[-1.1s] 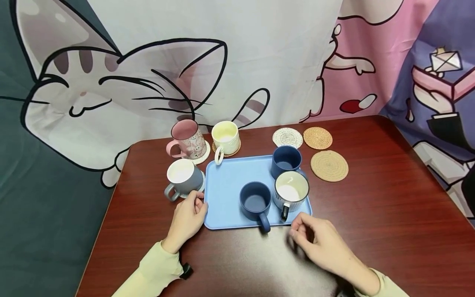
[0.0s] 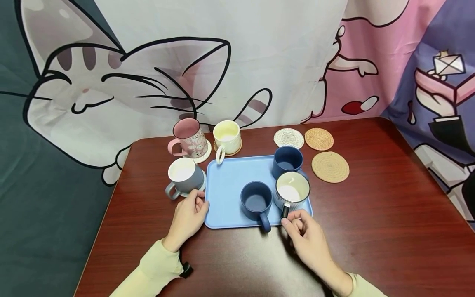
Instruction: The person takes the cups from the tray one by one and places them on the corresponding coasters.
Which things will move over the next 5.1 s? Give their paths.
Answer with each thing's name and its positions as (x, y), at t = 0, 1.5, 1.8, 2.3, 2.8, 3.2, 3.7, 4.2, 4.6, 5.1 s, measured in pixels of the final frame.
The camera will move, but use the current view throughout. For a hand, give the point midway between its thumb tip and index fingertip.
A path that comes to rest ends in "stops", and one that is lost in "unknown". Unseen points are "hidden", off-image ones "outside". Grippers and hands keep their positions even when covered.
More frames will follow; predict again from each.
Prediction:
white ribbed mug with black handle: (291, 193) (289, 201) (291, 203) (305, 207) (340, 179) (338, 156) (331, 138) (328, 131) (326, 129) (325, 128)
right hand: (283, 222) (298, 230) (304, 234) (330, 241) (365, 217) (359, 184) (346, 158) (341, 145) (340, 140) (340, 138)

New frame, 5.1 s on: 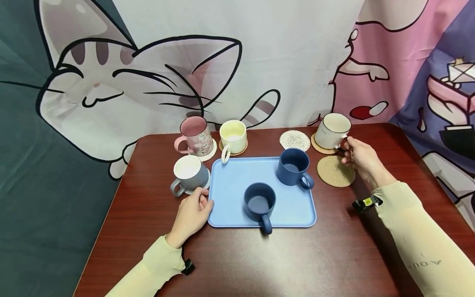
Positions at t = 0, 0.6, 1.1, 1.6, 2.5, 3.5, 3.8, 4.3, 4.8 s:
dark blue mug: (293, 166) (293, 166) (293, 166) (293, 166) (293, 166) (290, 166) (290, 160) (299, 136) (301, 130)
right hand: (347, 143) (346, 143) (352, 143) (347, 145) (305, 187) (308, 181) (309, 174) (312, 152) (311, 143)

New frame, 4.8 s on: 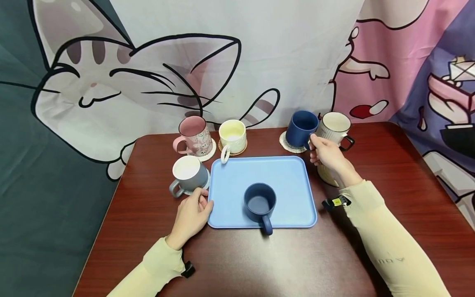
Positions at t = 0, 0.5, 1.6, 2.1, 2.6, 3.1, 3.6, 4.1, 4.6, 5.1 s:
right hand: (311, 142) (310, 142) (309, 143) (316, 143) (310, 172) (287, 212) (266, 235) (262, 235) (267, 234) (274, 230)

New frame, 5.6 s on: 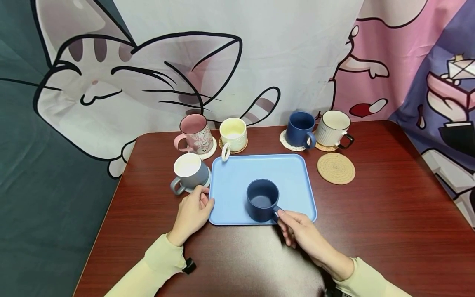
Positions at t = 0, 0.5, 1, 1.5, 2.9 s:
dark blue mug: (262, 200) (283, 186) (318, 168) (339, 157) (344, 158)
right hand: (281, 223) (302, 209) (334, 189) (354, 177) (355, 178)

